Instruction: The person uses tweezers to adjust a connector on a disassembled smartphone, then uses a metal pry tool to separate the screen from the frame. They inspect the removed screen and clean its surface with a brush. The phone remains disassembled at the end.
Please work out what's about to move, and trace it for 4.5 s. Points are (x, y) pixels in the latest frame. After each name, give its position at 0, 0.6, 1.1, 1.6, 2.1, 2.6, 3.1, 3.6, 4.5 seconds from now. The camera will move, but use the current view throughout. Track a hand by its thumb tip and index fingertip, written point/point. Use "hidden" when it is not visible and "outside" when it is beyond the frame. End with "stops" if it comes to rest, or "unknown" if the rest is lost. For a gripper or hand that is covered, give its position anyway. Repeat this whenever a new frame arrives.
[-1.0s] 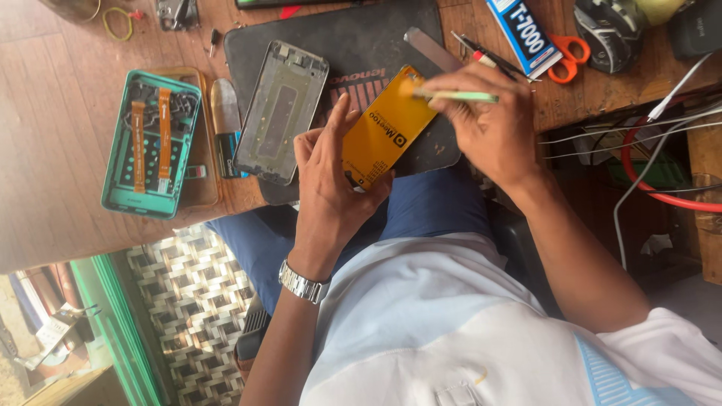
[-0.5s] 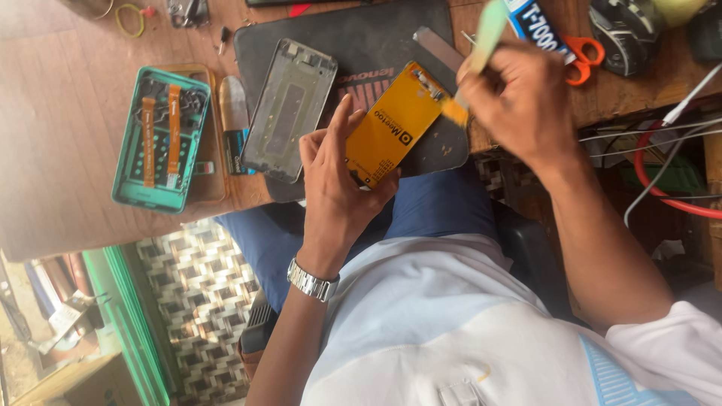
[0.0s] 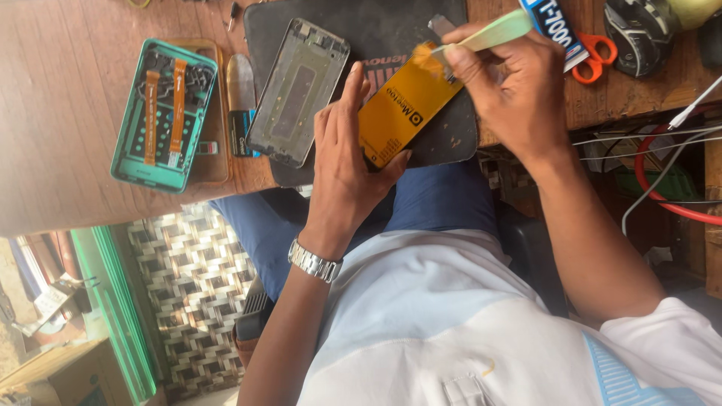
yellow-backed phone screen: (406, 106) (399, 99) (405, 100) (404, 101) (403, 102) (404, 104) (407, 101) (394, 114) (450, 75)
green-handled brush: (474, 41) (406, 98) (437, 147) (463, 136) (463, 140) (607, 30) (567, 21) stops
left hand: (405, 158)/(354, 66) (383, 165)/(320, 113) (381, 184)/(352, 128) (377, 186)/(351, 127) (374, 186)/(349, 130) (391, 177)/(352, 136) (385, 164)/(354, 106) (370, 159)/(357, 107) (337, 136)/(266, 75)
right hand: (455, 52)/(455, 46) (397, 117)/(392, 102) (428, 151)/(427, 134) (442, 139)/(442, 126) (442, 148)/(448, 133) (602, 41)/(613, 12) (509, 80)/(519, 23) (428, 118)/(412, 36) (504, 102)/(504, 89)

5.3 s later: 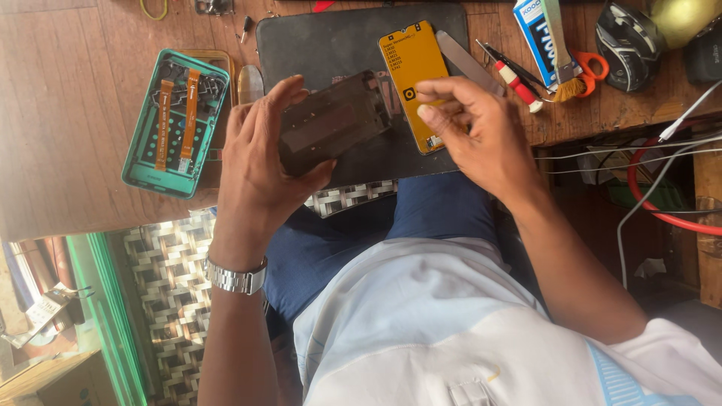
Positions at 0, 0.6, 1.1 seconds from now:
gray phone frame: (333, 122) (366, 90) (315, 99)
left hand: (329, 165)/(297, 75) (339, 123)/(239, 57) (313, 103)/(309, 85)
right hand: (425, 113)/(424, 87) (435, 101)/(428, 84) (453, 120)/(454, 101)

